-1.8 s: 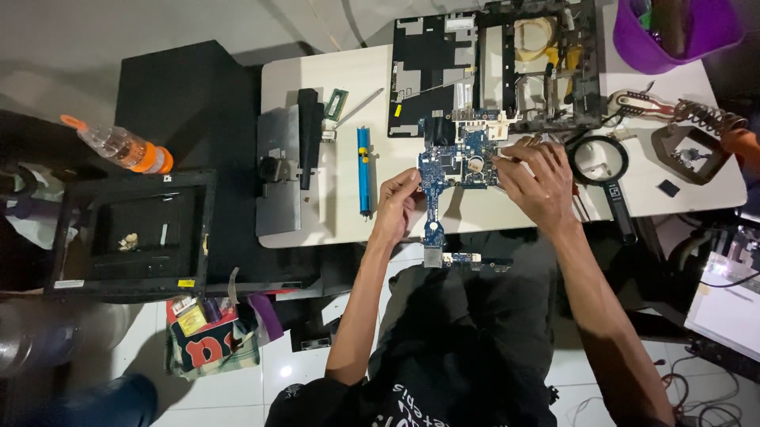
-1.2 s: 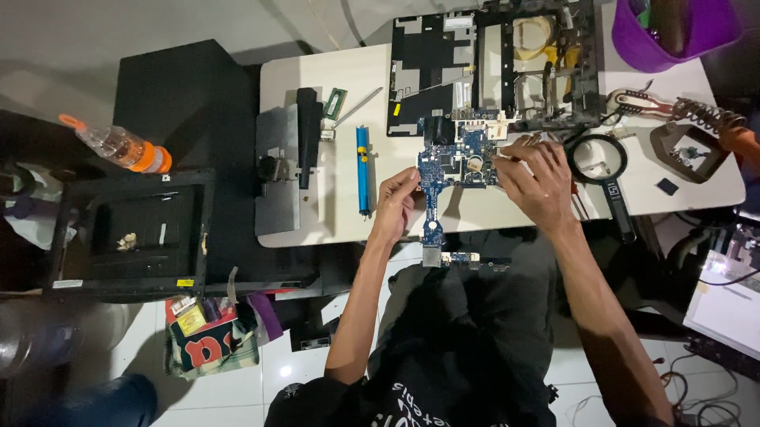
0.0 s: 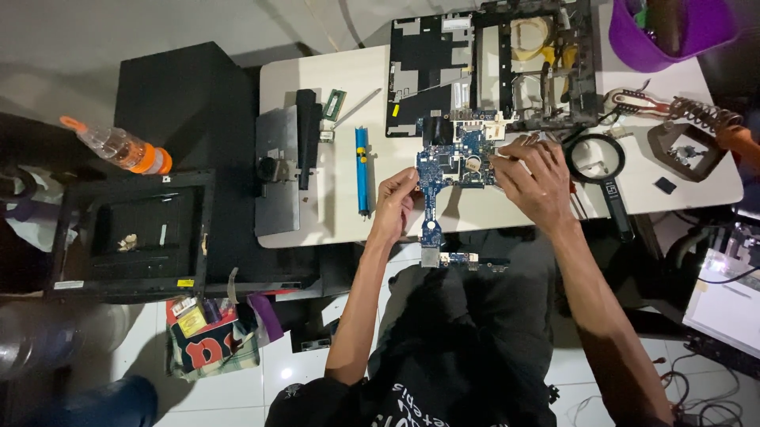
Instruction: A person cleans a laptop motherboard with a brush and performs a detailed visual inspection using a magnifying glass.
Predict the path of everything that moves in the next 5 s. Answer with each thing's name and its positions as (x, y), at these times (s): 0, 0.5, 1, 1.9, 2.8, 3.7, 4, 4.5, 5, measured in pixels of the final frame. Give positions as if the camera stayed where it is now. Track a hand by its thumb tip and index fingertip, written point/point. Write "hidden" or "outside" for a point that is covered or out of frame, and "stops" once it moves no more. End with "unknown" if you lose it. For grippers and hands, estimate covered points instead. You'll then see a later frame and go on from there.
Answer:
blue laptop motherboard with attached daughterboard: (461, 158) (460, 158) (459, 165) (448, 193) (436, 190) (440, 185) stops
black magnifying glass: (600, 172) (600, 172) (600, 172) (600, 172) (600, 172) (607, 165) (590, 166) (493, 195) (453, 219)
left hand: (419, 170)/(420, 178) (417, 171)/(421, 177) (414, 166)/(421, 179) (406, 164)/(423, 167) (394, 167)/(405, 164) (398, 165)/(415, 159) (398, 164)/(413, 158) (405, 159)/(410, 153) (411, 165)/(410, 152)
right hand: (494, 158)/(492, 162) (494, 158)/(491, 161) (494, 159)/(488, 164) (481, 183)/(481, 184) (600, 202)/(623, 190) (612, 199)/(624, 186) (594, 200)/(609, 187) (504, 217)/(520, 201) (465, 233)/(480, 214)

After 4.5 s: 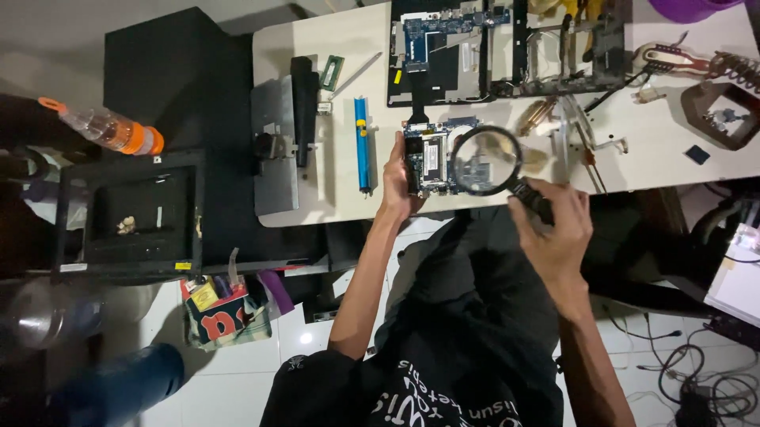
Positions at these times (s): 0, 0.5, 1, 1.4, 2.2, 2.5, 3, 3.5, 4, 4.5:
black magnifying glass: (499, 171) (453, 199) (446, 205) (442, 208) (439, 210) (437, 215) (438, 218) (432, 220) (430, 221) (436, 200)
left hand: (404, 132)/(411, 124) (411, 138)/(411, 124) (394, 143)/(395, 131) (416, 190)/(404, 136) (414, 143)/(406, 118) (414, 151)/(404, 125) (408, 155)/(402, 131) (412, 160)/(401, 132) (419, 177)/(404, 137) (410, 155)/(409, 128)
right hand: (512, 193)/(530, 176) (468, 213)/(484, 192) (463, 219)/(478, 197) (459, 224)/(474, 201) (456, 228)/(471, 205) (453, 234)/(469, 210) (457, 232)/(471, 211) (449, 239)/(463, 217) (450, 238)/(463, 217) (455, 223)/(467, 204)

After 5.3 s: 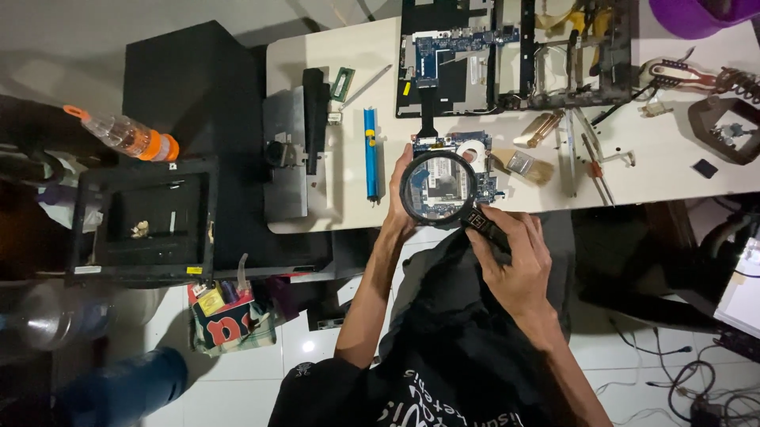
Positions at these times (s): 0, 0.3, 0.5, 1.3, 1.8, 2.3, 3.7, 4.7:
black magnifying glass: (451, 199) (458, 197) (461, 194) (484, 188) (496, 190) (504, 193) (496, 214) (494, 218)
left hand: (404, 149)/(429, 147) (408, 149)/(422, 141) (409, 147)/(426, 139) (397, 152)/(414, 145) (401, 149)/(418, 140) (396, 152)/(403, 145) (392, 162)/(414, 136) (394, 157)/(413, 138)
right hand: (471, 225)/(484, 206) (474, 223)/(489, 203) (478, 221)/(492, 202) (500, 216)/(516, 198) (510, 218)/(528, 202) (515, 223)/(535, 207) (510, 242)/(526, 226) (507, 246)/(524, 228)

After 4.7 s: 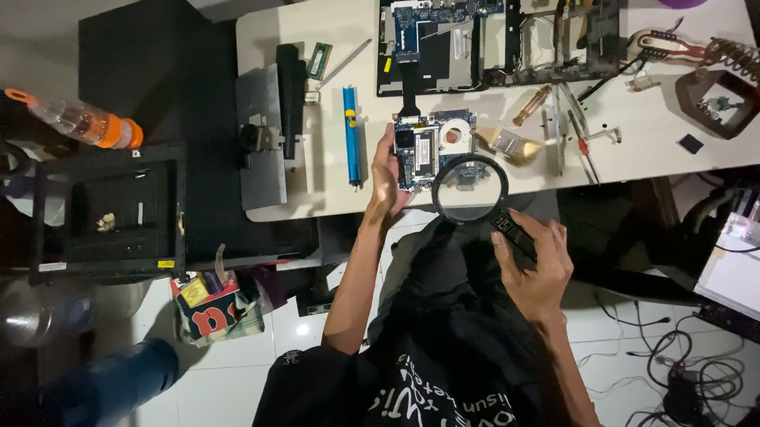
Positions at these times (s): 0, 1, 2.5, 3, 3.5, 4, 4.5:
blue laptop motherboard with attached daughterboard: (436, 151) (437, 151) (437, 150) (436, 150) (433, 162) (442, 190) (462, 198)
black magnifying glass: (482, 202) (480, 206) (483, 199) (482, 200) (578, 197) (558, 154) (578, 111)
left hand: (378, 140)/(398, 119) (379, 133)/(388, 118) (381, 130)/(392, 118) (382, 131)/(389, 122) (378, 146)/(392, 131) (372, 214)/(382, 189) (415, 166)/(435, 163)
right hand: (495, 230)/(513, 211) (494, 233)/(508, 214) (497, 226)/(512, 209) (496, 226)/(511, 209) (519, 212)/(519, 222) (492, 185)/(515, 207) (509, 158)/(541, 178)

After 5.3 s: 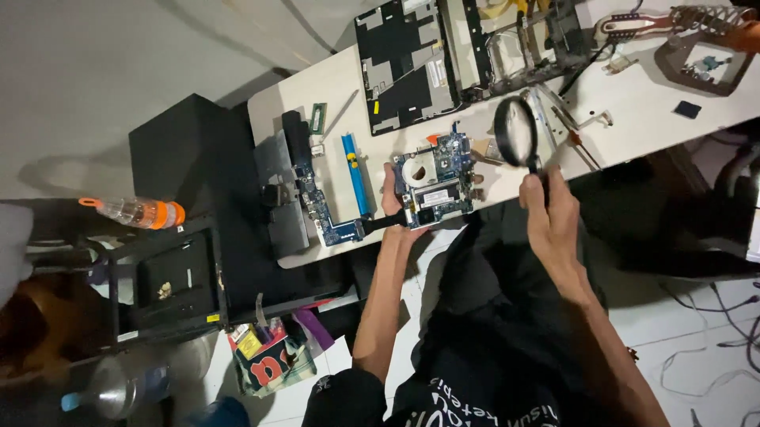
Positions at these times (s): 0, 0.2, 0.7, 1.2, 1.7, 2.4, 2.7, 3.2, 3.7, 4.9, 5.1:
black magnifying glass: (521, 146) (506, 171) (474, 192) (471, 198) (470, 198) (467, 196) (466, 196) (464, 194) stops
left hand: (404, 148)/(449, 146) (384, 162)/(416, 156) (382, 162)/(420, 156) stops
right hand: (532, 180)/(525, 198) (514, 204)/(523, 213) (482, 218)/(495, 224) (480, 225)/(494, 224) (480, 225)/(494, 224) (476, 224)/(490, 223) (475, 223)/(489, 221) (473, 223)/(487, 218) (474, 223)/(488, 219) (468, 221)/(485, 220) (468, 221)/(483, 219)

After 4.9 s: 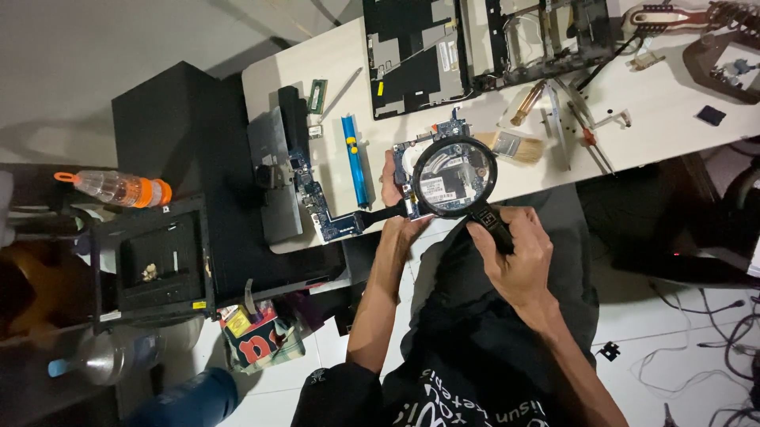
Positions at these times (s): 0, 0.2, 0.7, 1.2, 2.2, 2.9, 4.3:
black magnifying glass: (465, 191) (466, 191) (464, 192) (464, 193) (421, 254) (610, 140) (493, 204)
left hand: (388, 155)/(429, 144) (385, 155)/(429, 144) (384, 153)/(427, 142) (385, 152)/(426, 141) (440, 198)/(436, 202) (387, 150)/(435, 137) (384, 150)/(430, 145)
right hand: (472, 221)/(489, 220) (472, 221)/(488, 220) (470, 223)/(487, 221) (470, 221)/(486, 218) (446, 266)/(445, 245) (619, 177)/(636, 158) (513, 228)/(532, 200)

